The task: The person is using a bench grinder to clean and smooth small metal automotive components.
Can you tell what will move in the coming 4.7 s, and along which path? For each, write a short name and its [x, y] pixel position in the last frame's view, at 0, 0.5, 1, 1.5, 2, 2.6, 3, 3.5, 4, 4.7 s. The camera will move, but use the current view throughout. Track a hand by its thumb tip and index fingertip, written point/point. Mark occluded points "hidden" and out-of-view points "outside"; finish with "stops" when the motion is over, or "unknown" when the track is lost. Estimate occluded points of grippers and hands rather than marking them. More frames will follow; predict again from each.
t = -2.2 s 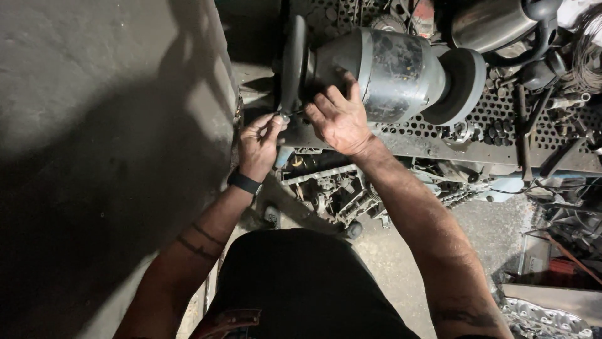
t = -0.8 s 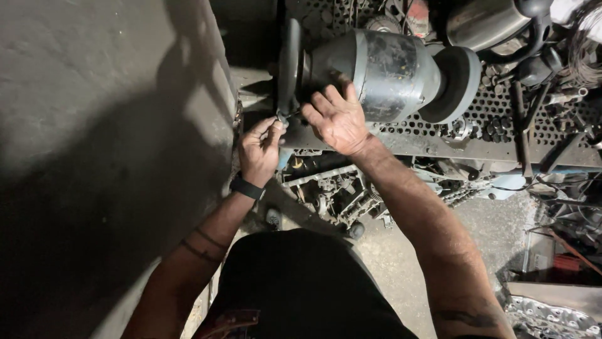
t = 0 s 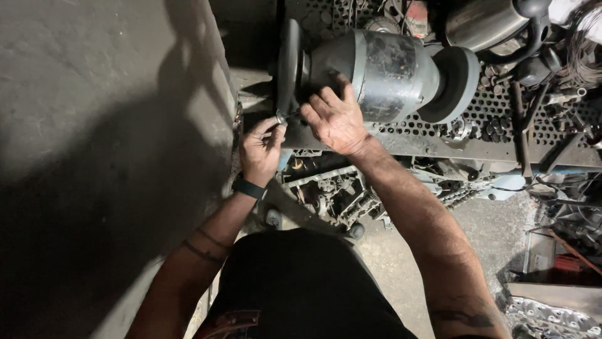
right hand: [307, 107]/[307, 110] [307, 112]/[303, 110] [306, 105]/[306, 110] [307, 105]/[306, 108] [305, 104]/[300, 99] [302, 110]/[306, 103] stops

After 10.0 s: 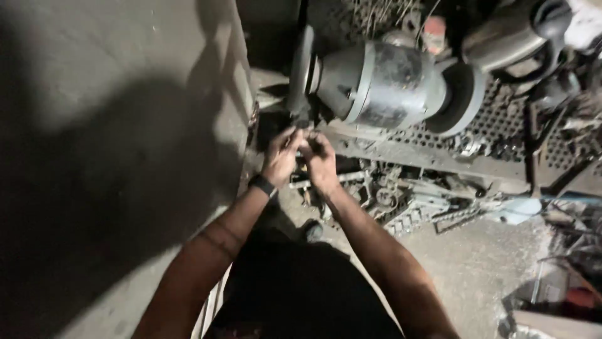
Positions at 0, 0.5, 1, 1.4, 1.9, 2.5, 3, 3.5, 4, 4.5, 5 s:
small metal engine valve: [304, 133] [296, 126] [292, 126] [289, 126] [288, 125] [291, 122] stops
left hand: [300, 129]/[299, 125] [292, 127]/[293, 127] [288, 129]/[293, 127] [286, 126]/[290, 128] [285, 125]/[289, 127] [287, 126]/[292, 128] [287, 124]/[287, 128] [288, 129]/[290, 129] [285, 126]/[287, 131] [286, 128]/[291, 128] [291, 129]/[294, 128]
right hand: [302, 141]/[303, 139] [289, 132]/[287, 129] [285, 131]/[282, 131] [283, 130]/[281, 128] [281, 132]/[282, 125] [283, 126]/[278, 125] [286, 126]/[274, 131] [287, 130]/[279, 137] [285, 129]/[277, 137] [286, 126]/[277, 136] [290, 128]/[283, 136]

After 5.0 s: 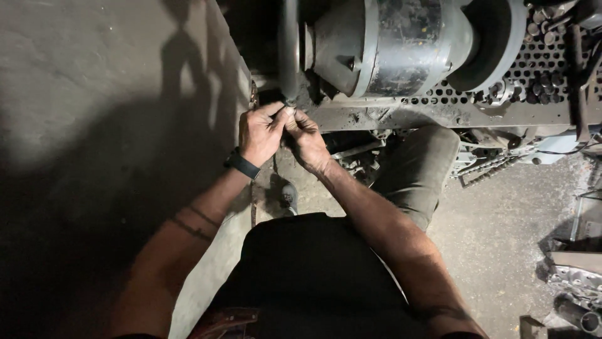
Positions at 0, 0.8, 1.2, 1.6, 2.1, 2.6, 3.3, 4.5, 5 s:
right hand: [286, 111]/[280, 121] [289, 109]/[283, 122] [295, 113]/[292, 126] stops

